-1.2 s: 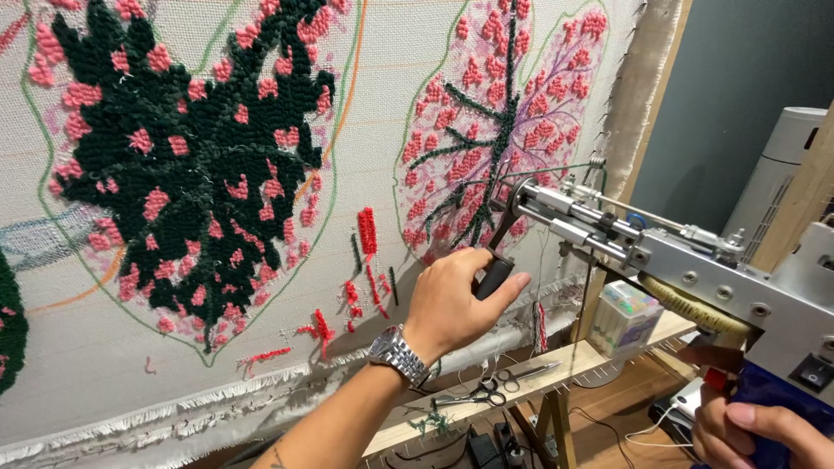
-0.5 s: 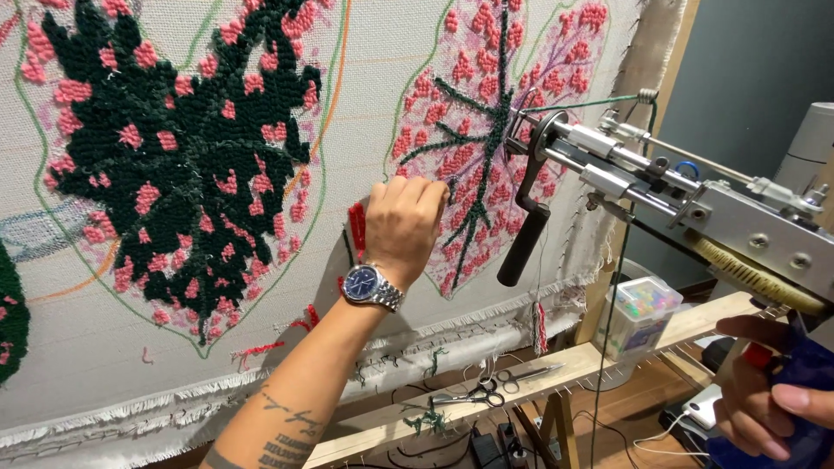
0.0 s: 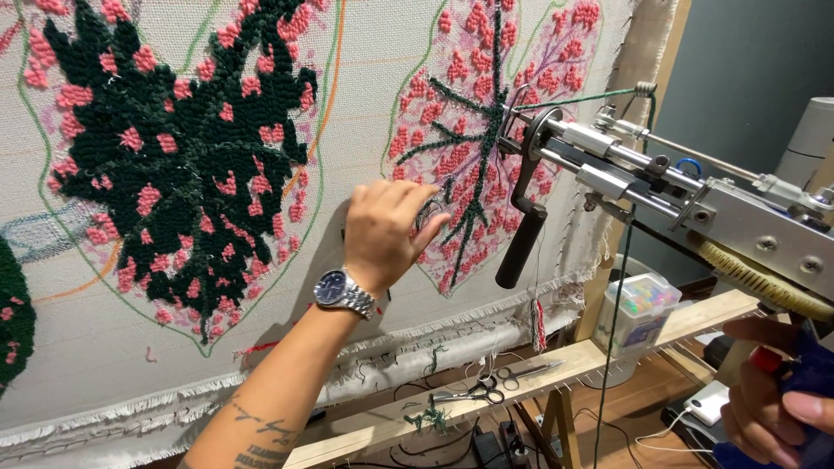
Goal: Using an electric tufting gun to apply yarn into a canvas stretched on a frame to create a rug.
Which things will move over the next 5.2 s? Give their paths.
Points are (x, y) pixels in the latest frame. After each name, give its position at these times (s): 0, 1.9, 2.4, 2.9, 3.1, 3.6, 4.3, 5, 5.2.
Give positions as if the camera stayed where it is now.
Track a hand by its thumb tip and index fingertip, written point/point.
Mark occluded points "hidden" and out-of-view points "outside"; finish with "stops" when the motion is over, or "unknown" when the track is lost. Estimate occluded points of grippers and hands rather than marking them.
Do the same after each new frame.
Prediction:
silver and blue electric tufting gun: (753, 237) hidden hidden hidden (717, 252) (714, 255) (702, 265) (692, 280) (688, 280)
dark green yarn strand: (623, 267) (623, 267) (623, 267) (623, 267) (623, 267) (623, 267) (623, 267) (527, 325) (526, 328)
left hand: (449, 215)/(434, 190) (465, 241)/(429, 228) (462, 259)/(427, 245) (468, 275)/(448, 265) (438, 236)/(418, 226) (428, 222)/(418, 219) (509, 283)/(514, 253) (546, 325)/(561, 326) (531, 337)/(548, 339)

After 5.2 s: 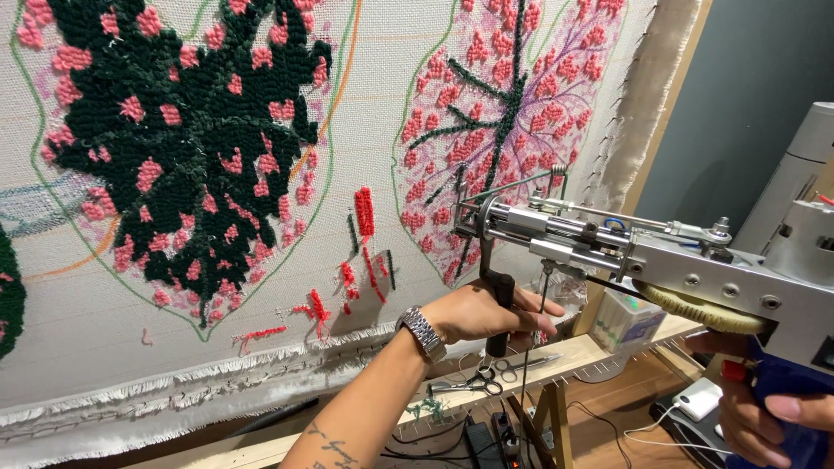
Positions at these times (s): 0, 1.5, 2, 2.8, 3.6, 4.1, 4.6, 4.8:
silver and blue electric tufting gun: (688, 274) (590, 283) (563, 284) (586, 267) (587, 268) (591, 267) (602, 249) (608, 245)
dark green yarn strand: (537, 319) (499, 287) (499, 287) hidden hidden hidden hidden hidden
left hand: (533, 328)/(550, 330) (458, 258)/(439, 280) (415, 244)/(400, 258) (429, 235)/(415, 247) (441, 232)/(424, 243) (442, 230)/(426, 237) (449, 220)/(429, 227) (456, 215)/(435, 219)
right hand: (770, 392)/(686, 357) (584, 374)/(576, 357) (543, 378)/(521, 349) (563, 361)/(541, 329) (568, 370)/(554, 344) (569, 362)/(550, 340) (578, 343)/(555, 321) (582, 338)/(558, 314)

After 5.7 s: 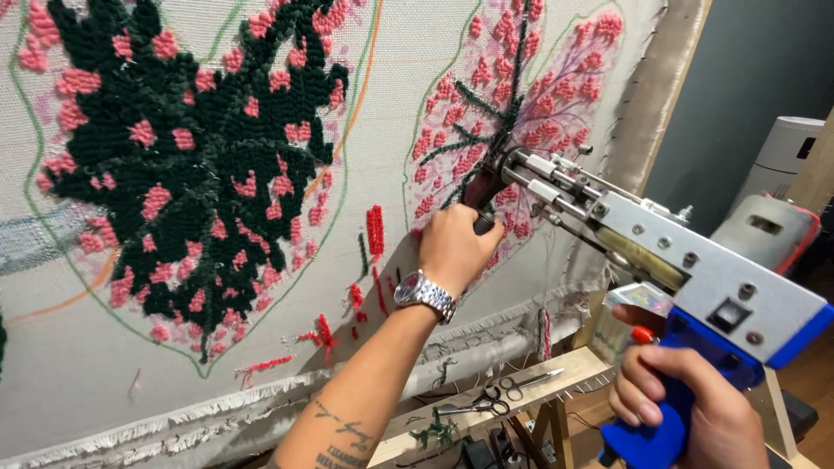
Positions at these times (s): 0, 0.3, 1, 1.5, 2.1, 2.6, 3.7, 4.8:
silver and blue electric tufting gun: (671, 253) (709, 269) (746, 233) (744, 229) (747, 213) (746, 214) (741, 211) (576, 301)
left hand: (500, 222)/(481, 236) (535, 251)/(504, 259) (493, 171)/(485, 170) (476, 191)/(473, 184) (474, 228)/(446, 217) (479, 253)/(463, 259) (443, 277)/(440, 257) (453, 315)/(462, 331)
right hand: (654, 348)/(634, 343) (723, 386)/(736, 424) (787, 363)/(736, 325) (795, 349)/(728, 308) (788, 332)/(732, 297) (783, 334)/(730, 300) (795, 334)/(736, 298) (747, 296)/(635, 260)

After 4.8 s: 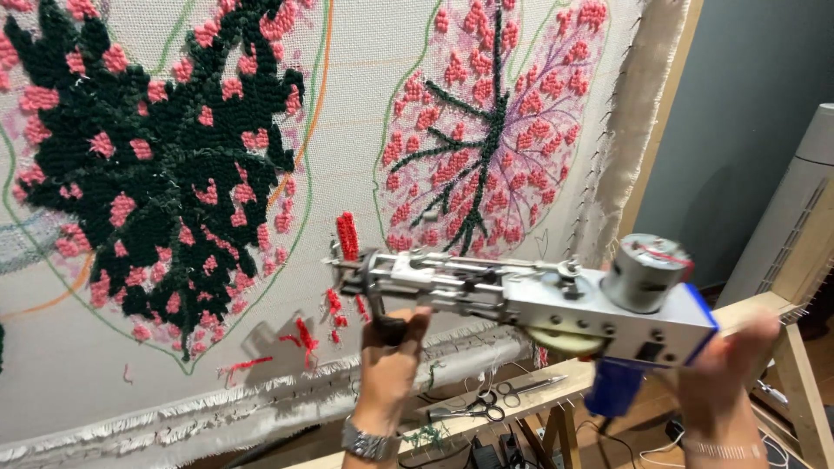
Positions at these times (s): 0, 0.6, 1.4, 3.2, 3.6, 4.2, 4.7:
silver and blue electric tufting gun: (554, 306) (467, 305) (419, 274) (397, 269) (380, 263) (382, 244) (369, 252)
left hand: (424, 317)/(433, 333) (348, 323)/(349, 343) (321, 312)/(329, 325) (325, 321)/(332, 330) (314, 325)/(325, 333) (309, 318)/(312, 364) (287, 328)/(299, 369)
right hand: (732, 307)/(620, 263) (489, 169)/(479, 152) (533, 236)/(520, 227) unknown

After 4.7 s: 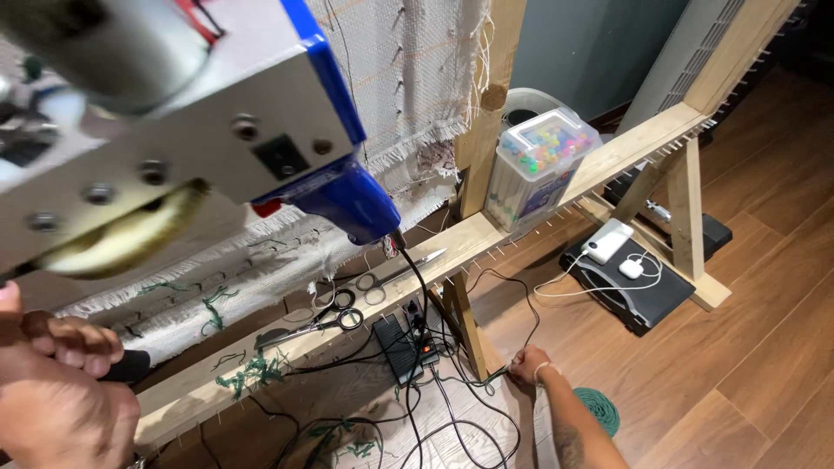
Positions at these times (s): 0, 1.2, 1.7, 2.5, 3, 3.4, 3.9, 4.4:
silver and blue electric tufting gun: (143, 150) (463, 248) (500, 305) (493, 306) (494, 310) (469, 274) (516, 312) (554, 349)
dark green yarn strand: (502, 373) (369, 96) (319, 333) (238, 346) (312, 334) (559, 119) (481, 224) (442, 242)
left hand: outside/(43, 358) (273, 236)/(301, 256) (300, 258)/(327, 256) (292, 241)/(306, 253) (292, 245)/(312, 247) (237, 209)/(265, 204) (337, 181)/(349, 182) (390, 180)/(408, 199)
right hand: (514, 365)/(519, 364) outside outside (345, 259)/(301, 218) (375, 196)/(362, 204) (610, 103)/(593, 121) (644, 182)/(625, 185) (482, 197)/(460, 199)

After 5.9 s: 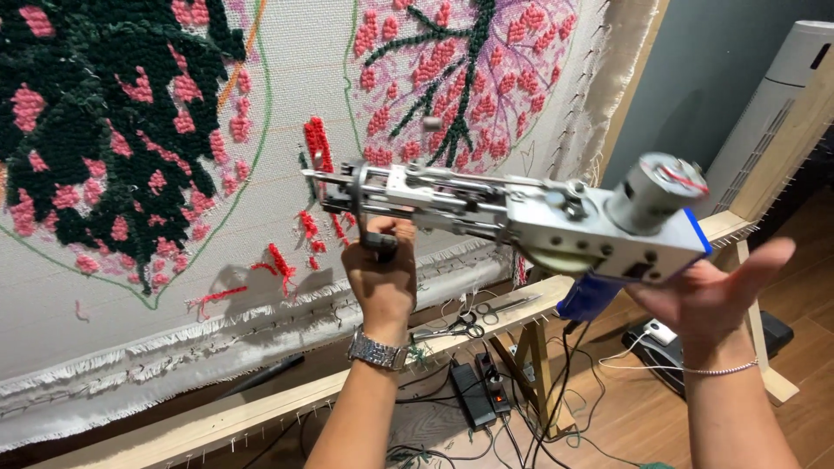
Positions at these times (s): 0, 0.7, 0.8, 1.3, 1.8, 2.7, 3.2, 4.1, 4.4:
silver and blue electric tufting gun: (554, 228) (566, 256) (574, 260) (598, 257) (595, 258) (571, 250) (560, 247) (534, 302) (535, 333)
dark green yarn strand: hidden hidden hidden hidden hidden hidden hidden (610, 270) (670, 265)
left hand: (391, 233)/(403, 224) (406, 253)/(400, 246) (411, 243)/(394, 263) (438, 229)/(441, 244) (441, 231)/(444, 258) (424, 242)/(418, 221) (381, 226)/(414, 249) (408, 224)/(422, 267) (419, 226)/(420, 274)
right hand: (783, 250)/(622, 198) (650, 282)/(615, 246) (677, 253)/(627, 222) (660, 238)/(616, 235) (642, 242)/(616, 239) (563, 296)/(556, 248) (561, 294)/(554, 252) (639, 263)/(627, 249) (718, 219)/(709, 212)

